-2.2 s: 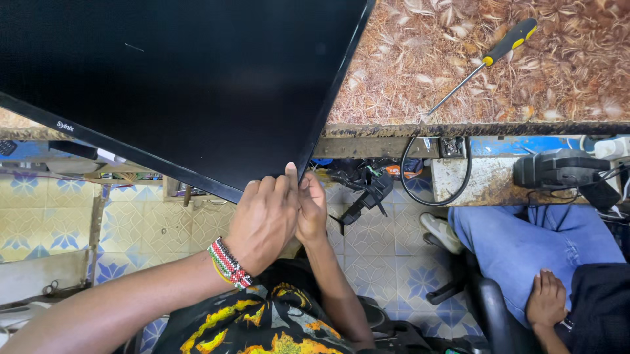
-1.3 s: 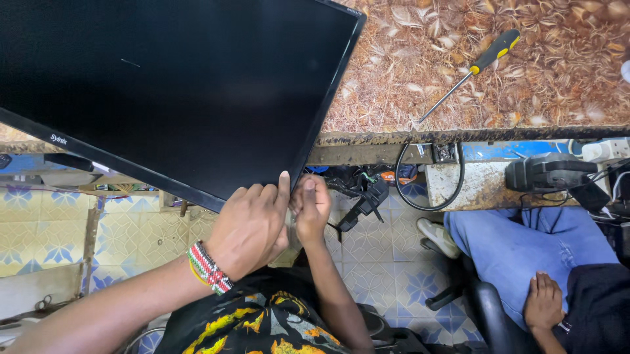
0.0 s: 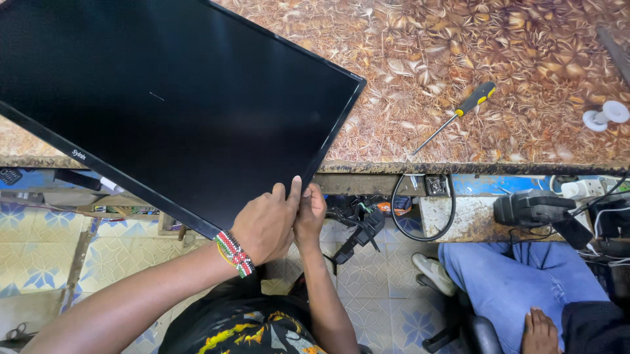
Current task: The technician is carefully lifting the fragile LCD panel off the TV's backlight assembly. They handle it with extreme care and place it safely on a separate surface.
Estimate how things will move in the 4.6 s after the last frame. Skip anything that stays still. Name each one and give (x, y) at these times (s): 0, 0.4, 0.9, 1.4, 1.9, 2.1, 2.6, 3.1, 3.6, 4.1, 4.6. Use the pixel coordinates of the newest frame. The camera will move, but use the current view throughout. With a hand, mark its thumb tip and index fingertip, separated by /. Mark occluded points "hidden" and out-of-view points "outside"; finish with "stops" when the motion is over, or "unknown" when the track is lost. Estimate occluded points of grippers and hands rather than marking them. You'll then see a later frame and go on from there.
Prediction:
black flat-screen TV: (173, 83) (170, 84) (166, 88) (164, 86) (163, 86) (163, 85) (159, 91) (160, 92) (160, 91) (154, 93) (151, 96)
left hand: (287, 232)/(297, 184) (281, 239)/(291, 194) (283, 226)/(292, 184) (286, 211)/(299, 177) (286, 217)/(297, 180) (287, 218)/(297, 180) (287, 221)/(298, 180) (293, 213)/(303, 178) (282, 216)/(301, 178) (264, 227)/(288, 187) (285, 214)/(300, 182)
right hand: (307, 193)/(296, 196) (305, 201)/(293, 203) (306, 197)/(298, 201) (304, 194)/(303, 205) (308, 193)/(299, 199) (306, 194)/(296, 197) (306, 196)/(300, 201) (306, 195)/(305, 205) (308, 194)/(299, 192) (297, 201)/(288, 209) (303, 202)/(299, 205)

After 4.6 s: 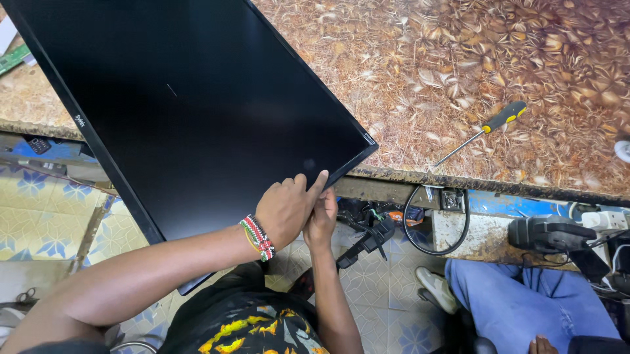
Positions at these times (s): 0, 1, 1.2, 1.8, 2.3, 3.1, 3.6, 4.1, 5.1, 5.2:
black flat-screen TV: (191, 83) (192, 85) (193, 84) (187, 88) (202, 96) (194, 93) (225, 100) (264, 119) (197, 94) (196, 94)
left hand: (305, 210)/(323, 181) (302, 213)/(324, 180) (301, 215)/(324, 181) (271, 225)/(294, 187) (327, 204)/(345, 176) (329, 212)/(343, 180) (323, 208)/(344, 177) (318, 218)/(346, 180) (327, 206)/(349, 182) (327, 207)/(348, 181)
right hand: (321, 201)/(317, 204) (324, 197)/(316, 197) (321, 202)/(312, 202) (336, 201)/(329, 201) (322, 205)/(319, 205) (343, 200)/(334, 202) (342, 198)/(333, 198) (345, 202)/(333, 206) (333, 205)/(329, 205) (333, 205)/(331, 208)

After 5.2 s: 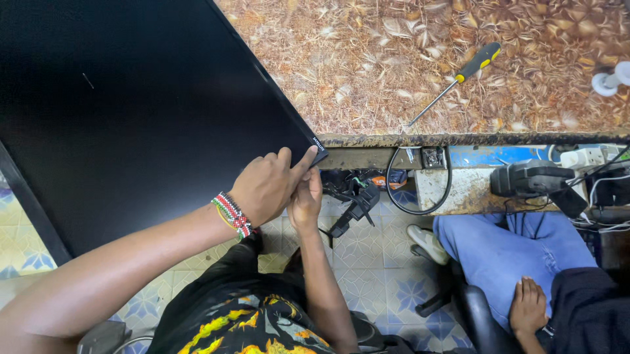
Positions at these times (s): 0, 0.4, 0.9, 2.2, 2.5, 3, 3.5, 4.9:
black flat-screen TV: (118, 78) (106, 73) (102, 71) (112, 74) (113, 75) (111, 75) (111, 74) (104, 83)
left hand: (294, 186)/(313, 156) (288, 193)/(312, 156) (284, 191)/(310, 156) (287, 191)/(311, 155) (290, 195)/(312, 155) (286, 189)/(311, 154) (280, 188)/(311, 156) (286, 200)/(311, 156)
right hand: (305, 182)/(303, 185) (300, 178)/(302, 189) (308, 177)/(298, 185) (302, 179)/(297, 185) (303, 178)/(299, 187) (302, 175)/(298, 189) (306, 177)/(298, 177) (330, 162)/(320, 169)

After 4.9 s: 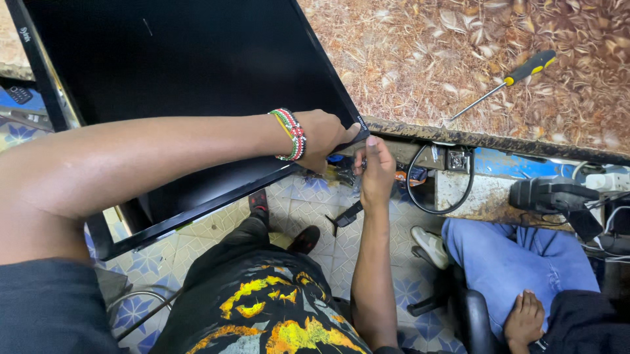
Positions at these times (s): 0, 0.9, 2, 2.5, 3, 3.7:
black flat-screen TV: (178, 31) (159, 22) outside outside outside outside
left hand: (328, 173)/(357, 135) (240, 250)/(252, 229) unknown
right hand: (374, 144)/(362, 149) (358, 122)/(347, 123) (256, 187)/(266, 184) (236, 170)/(240, 177) (238, 167)/(224, 181) (243, 174)/(238, 182)

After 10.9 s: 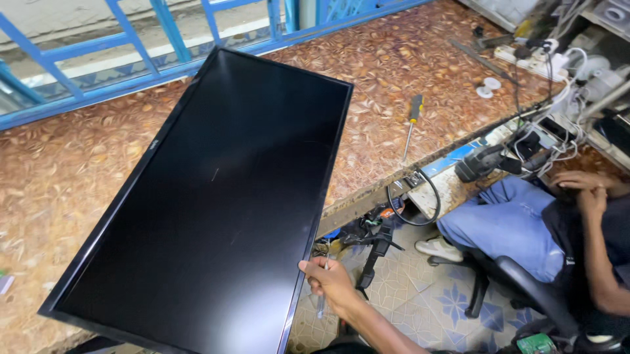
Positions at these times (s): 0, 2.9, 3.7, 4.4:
black flat-screen TV: (231, 183) (239, 168) stops
small clear-handled screwdriver: (322, 295) hidden (332, 332) hidden
right hand: (301, 269)/(312, 278) (315, 257)/(317, 284) (322, 305)/(313, 306) (316, 263)/(309, 261)

